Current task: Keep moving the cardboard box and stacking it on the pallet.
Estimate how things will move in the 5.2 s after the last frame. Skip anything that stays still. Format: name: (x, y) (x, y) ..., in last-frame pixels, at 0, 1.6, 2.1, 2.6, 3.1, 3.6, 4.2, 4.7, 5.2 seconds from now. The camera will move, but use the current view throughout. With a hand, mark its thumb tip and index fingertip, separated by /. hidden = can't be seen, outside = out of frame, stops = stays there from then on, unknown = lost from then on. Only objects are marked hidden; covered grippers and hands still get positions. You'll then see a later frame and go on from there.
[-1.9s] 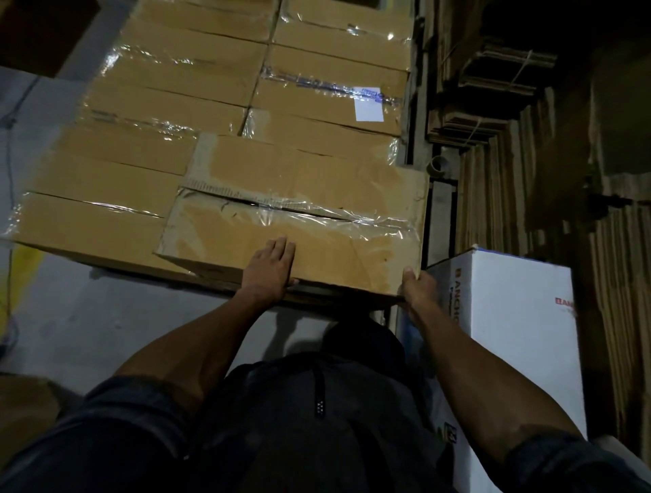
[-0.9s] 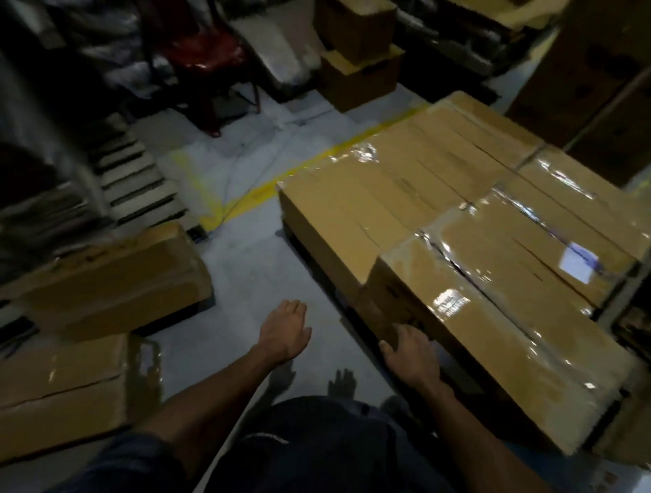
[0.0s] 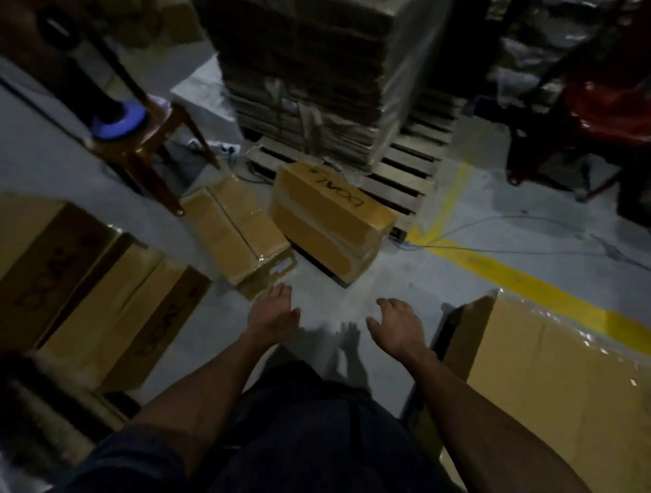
cardboard box marked with a circled 12: (237, 234) (237, 234) (236, 231) (236, 229) (231, 221) (280, 211) (455, 171) (597, 170) outside

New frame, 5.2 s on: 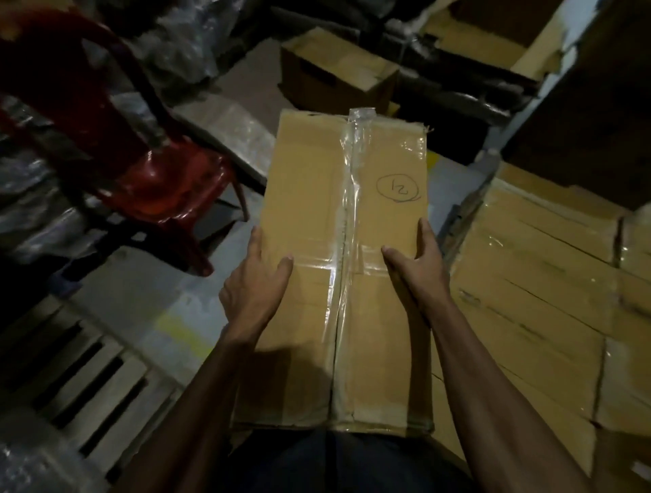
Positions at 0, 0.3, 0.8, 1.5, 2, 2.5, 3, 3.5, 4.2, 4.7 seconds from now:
cardboard box marked with a circled 12: (341, 266) (378, 231) (465, 190) (538, 228) (532, 280) (529, 310) (541, 312) (547, 309) (587, 311) outside
left hand: (286, 251)/(250, 221) (335, 198)/(310, 168) (455, 131)/(443, 104) (570, 147)/(582, 133) (574, 221)/(589, 207) (568, 258)/(581, 257) (528, 241)/(533, 240) (497, 232)/(493, 228) (535, 229)/(530, 233) (638, 278)/(636, 280)
right hand: (385, 245)/(426, 216) (427, 211)/(469, 195) (525, 168)/(569, 170) (605, 201)/outside (589, 277)/(621, 316) (563, 320)/(588, 355) (517, 305)/(516, 335) (485, 284)/(462, 308) (513, 303)/(511, 319) (625, 369)/(623, 378)

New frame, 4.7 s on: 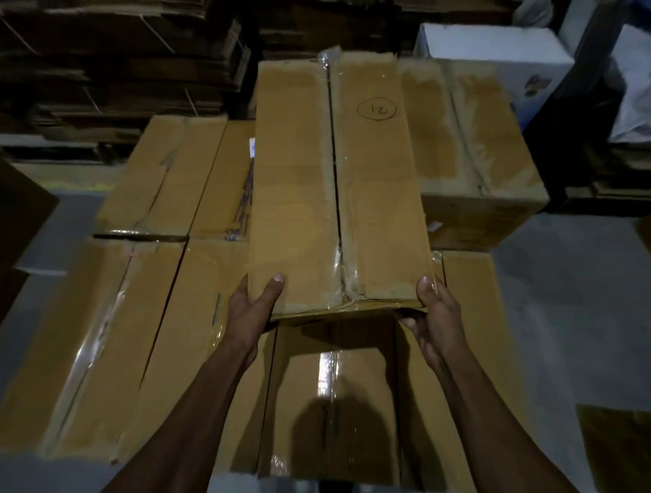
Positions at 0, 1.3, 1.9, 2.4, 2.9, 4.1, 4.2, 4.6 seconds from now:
cardboard box marked with a circled 12: (337, 185) (341, 157) (345, 156) (344, 145) stops
left hand: (281, 274)/(273, 269) (293, 200)/(268, 207) (296, 199)/(281, 202) (297, 184)/(283, 186) (294, 181)/(281, 180) (292, 173)/(289, 173) (291, 170)/(286, 173) (290, 170)/(285, 179)
right hand: (422, 279)/(416, 272) (379, 216)/(400, 190) (389, 214)/(391, 185) (384, 198)/(386, 172) (385, 199)/(387, 175) (391, 200)/(390, 176) (392, 203)/(390, 177) (386, 200)/(389, 176)

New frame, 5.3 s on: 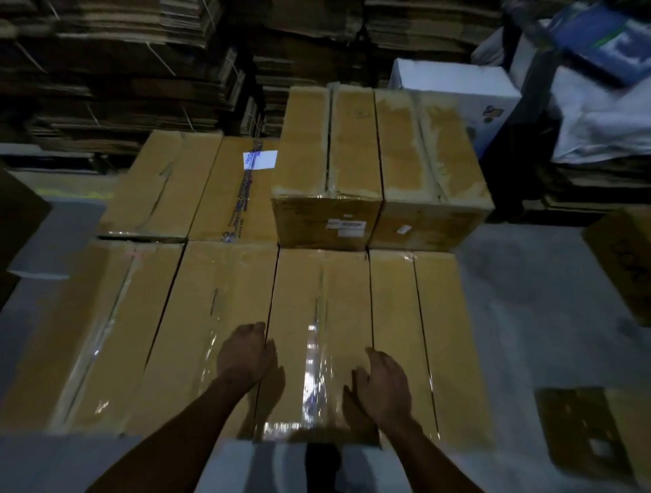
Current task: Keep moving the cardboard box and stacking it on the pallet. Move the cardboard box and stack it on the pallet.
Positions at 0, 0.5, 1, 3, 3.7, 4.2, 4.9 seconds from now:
cardboard box with boAt logo: (597, 432) (597, 432) (597, 432) outside (605, 332) (601, 334) (613, 367)
left hand: (270, 338)/(261, 326) outside outside outside/(631, 399) (617, 344)/(593, 337) (615, 359)/(579, 351) (596, 371)/(579, 363)
right hand: (359, 365)/(367, 346) outside outside unknown

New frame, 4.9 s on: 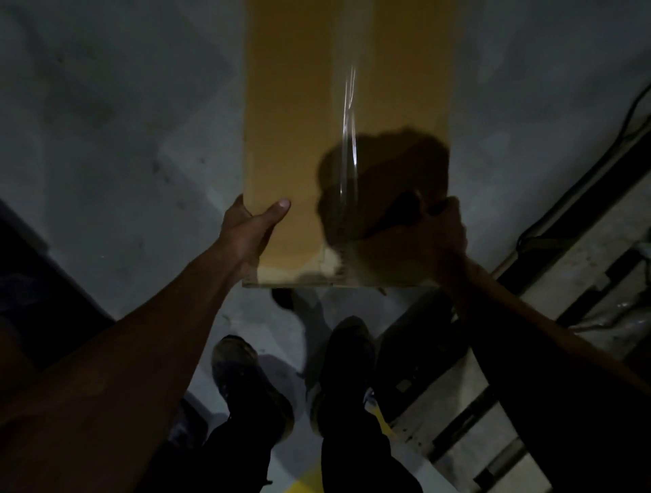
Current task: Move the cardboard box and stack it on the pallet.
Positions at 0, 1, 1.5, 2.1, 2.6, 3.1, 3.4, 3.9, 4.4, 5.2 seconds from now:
cardboard box with boAt logo: (348, 132) (289, 186) hidden hidden hidden hidden hidden hidden hidden hidden
left hand: (287, 201)/(272, 194) (248, 192)/(211, 176) outside unknown
right hand: (418, 189)/(430, 204) (341, 181)/(392, 154) unknown

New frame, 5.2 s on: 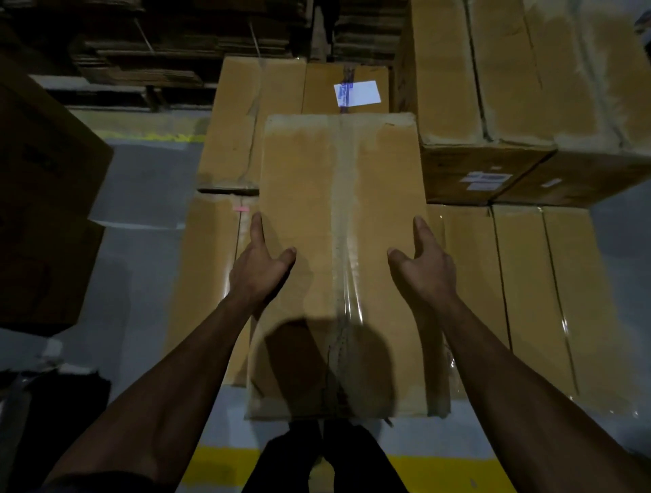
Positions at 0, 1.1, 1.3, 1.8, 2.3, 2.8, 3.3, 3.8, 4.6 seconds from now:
cardboard box with boAt logo: (344, 259) (342, 240) (342, 241) (341, 236) (339, 165) (345, 94) (355, 85) (354, 95) (353, 89)
left hand: (292, 246)/(254, 209) (286, 328)/(264, 322) (290, 327)/(267, 317) (287, 323)/(281, 318) (283, 254)/(278, 249) (294, 178)/(290, 175) (301, 160)/(298, 156) (306, 132)/(290, 136) (308, 148)/(288, 112)
right hand: (393, 246)/(422, 214) (405, 325)/(411, 331) (400, 329)/(410, 326) (404, 326)/(403, 325) (405, 254)/(404, 251) (403, 176)/(403, 174) (403, 167)/(404, 163) (400, 153)/(424, 137) (404, 154)/(411, 123)

